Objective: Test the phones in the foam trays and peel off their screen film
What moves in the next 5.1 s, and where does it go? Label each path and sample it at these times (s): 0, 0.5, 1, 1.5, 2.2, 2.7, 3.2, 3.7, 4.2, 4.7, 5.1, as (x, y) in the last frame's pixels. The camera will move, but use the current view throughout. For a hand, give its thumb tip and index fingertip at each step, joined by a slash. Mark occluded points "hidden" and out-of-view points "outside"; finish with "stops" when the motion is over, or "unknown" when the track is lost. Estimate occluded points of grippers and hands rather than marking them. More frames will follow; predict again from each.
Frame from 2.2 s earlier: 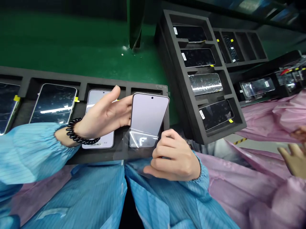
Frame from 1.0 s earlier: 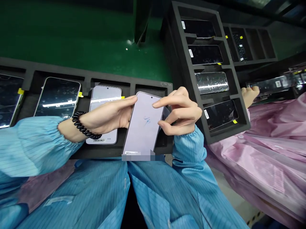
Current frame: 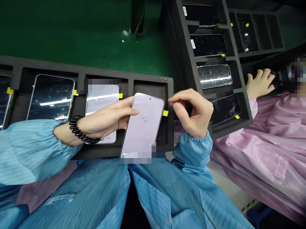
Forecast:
smartphone: (143, 127) (142, 125) (143, 123) (143, 121) (150, 115) stops
smartphone: (102, 108) (102, 108) (102, 108) (102, 108) (102, 108) (98, 113) (123, 144) (130, 153) (136, 149) (136, 141) (139, 142)
clear screen film with yellow tab: (143, 127) (141, 125) (109, 92) (143, 122) (150, 116) hidden hidden hidden hidden hidden hidden
clear screen film with yellow tab: hidden hidden hidden hidden hidden (99, 113) (124, 144) (127, 168) (133, 154) (94, 141) (94, 122)
left hand: (145, 111)/(150, 104) (146, 108)/(149, 100) (138, 106)/(146, 99) (140, 102)/(145, 96) (102, 84)/(101, 88) (90, 100)/(99, 91) (116, 146)/(121, 113) (124, 163)/(122, 125) (137, 156)/(136, 124) (128, 132)/(130, 113) (129, 123)/(136, 113)
right hand: (171, 103)/(166, 105) (148, 97)/(149, 109) (160, 89)/(145, 92) (179, 80)/(161, 94) (199, 102)/(185, 104) (146, 106)/(138, 109) (141, 114)/(151, 125) (131, 201)/(147, 182) (120, 166)/(140, 154) (138, 109)/(131, 115) (144, 95)/(135, 102)

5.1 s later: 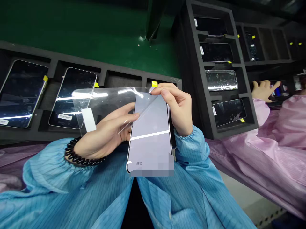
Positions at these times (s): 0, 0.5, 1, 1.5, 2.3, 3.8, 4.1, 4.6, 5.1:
smartphone: (150, 132) (150, 130) (147, 129) (107, 98) (122, 105) stops
clear screen film with yellow tab: (114, 109) (112, 109) (114, 119) (107, 99) (122, 105) hidden hidden hidden hidden
left hand: (145, 112)/(149, 106) (143, 113)/(147, 103) (143, 115)/(144, 103) (102, 90)/(104, 76) (104, 149)/(110, 123) (103, 153)/(109, 124) (101, 153)/(108, 124) stops
right hand: (160, 88)/(151, 95) (163, 88)/(154, 94) (163, 90)/(154, 99) (200, 123)/(191, 113) (156, 144)/(151, 132) stops

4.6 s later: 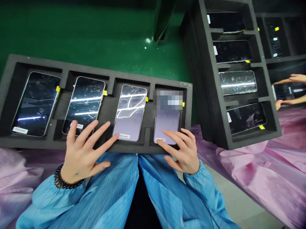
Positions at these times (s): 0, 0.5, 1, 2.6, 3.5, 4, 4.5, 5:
black foam tray: (107, 109) (107, 109) (107, 109) (129, 101) stops
left hand: (110, 165)/(118, 135) (110, 165)/(116, 134) (105, 162)/(111, 134) (39, 125)/(21, 111) (75, 108)/(50, 82) (35, 136)/(16, 111) (44, 146)/(40, 126) (28, 130)/(28, 101)
right hand: (167, 156)/(159, 141) (166, 157)/(159, 140) (178, 141)/(177, 121) (144, 109)/(134, 105) (132, 107)/(113, 100) (116, 108)/(107, 99) (108, 111)/(105, 102) (105, 97)/(102, 86)

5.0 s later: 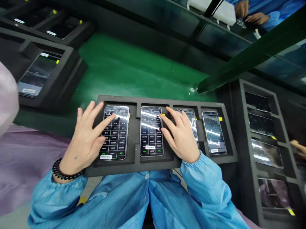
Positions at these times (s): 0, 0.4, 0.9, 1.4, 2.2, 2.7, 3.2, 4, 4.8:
smartphone: (152, 130) (152, 130) (152, 130) (152, 130) (152, 130) (152, 130) (152, 130) (152, 130) (157, 143)
left hand: (106, 135)/(116, 114) (117, 130)/(125, 113) (114, 124)/(121, 107) unknown
right hand: (162, 127)/(159, 116) (161, 127)/(160, 112) (164, 127)/(162, 113) (154, 166)/(146, 154) (147, 169)/(143, 152) (147, 171)/(143, 153) (148, 172)/(143, 152) (153, 176)/(147, 151) (180, 146)/(179, 135)

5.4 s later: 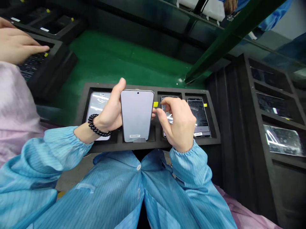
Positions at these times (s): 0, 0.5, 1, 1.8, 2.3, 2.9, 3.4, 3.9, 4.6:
smartphone: (137, 116) (135, 175) (137, 178) (137, 171) (142, 161) (143, 151) (141, 115) stops
smartphone: (98, 113) (98, 113) (98, 113) (98, 113) (98, 113) (98, 113) (98, 113) (101, 117) (89, 117)
clear screen film with yellow tab: (137, 116) (134, 175) (133, 203) (135, 178) (121, 150) (143, 146) (140, 114) (140, 116) hidden
left hand: (121, 78)/(146, 96) (129, 131)/(152, 147) (127, 136)/(156, 161) (128, 168)/(134, 144) (144, 144)/(146, 127) (139, 131)/(147, 122) (130, 108)/(133, 99) (115, 108)/(108, 95) (95, 115)/(90, 100)
right hand: (159, 110)/(159, 110) (154, 148)/(155, 148) (139, 227)/(151, 214) (151, 159)/(157, 172) (159, 119)/(145, 130) (179, 118)/(168, 115) (184, 126)/(181, 123) (181, 126)/(177, 124) (174, 125)/(169, 125)

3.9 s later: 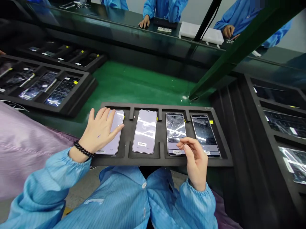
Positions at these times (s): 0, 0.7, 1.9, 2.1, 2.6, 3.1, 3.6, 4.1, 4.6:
smartphone: (110, 132) (101, 133) (148, 177) (147, 175) (153, 162) (156, 165) (158, 158) (115, 141) (112, 132)
clear screen film with yellow tab: hidden (103, 133) (141, 197) (141, 197) (141, 155) (134, 131) (127, 134) (115, 140) (112, 132)
left hand: (123, 124)/(118, 112) (106, 132)/(103, 118) (151, 178)/(146, 157) (146, 173)/(145, 153) (151, 156)/(153, 141) (144, 145)/(159, 142) (144, 142)/(159, 138) (93, 128)/(119, 124) unknown
right hand: (185, 144)/(181, 141) (178, 142)/(173, 142) outside/(158, 220) outside/(160, 216) (171, 138)/(163, 145) (178, 136)/(163, 133) (183, 143)/(166, 137) (211, 152)/(196, 166) (164, 165)/(154, 169)

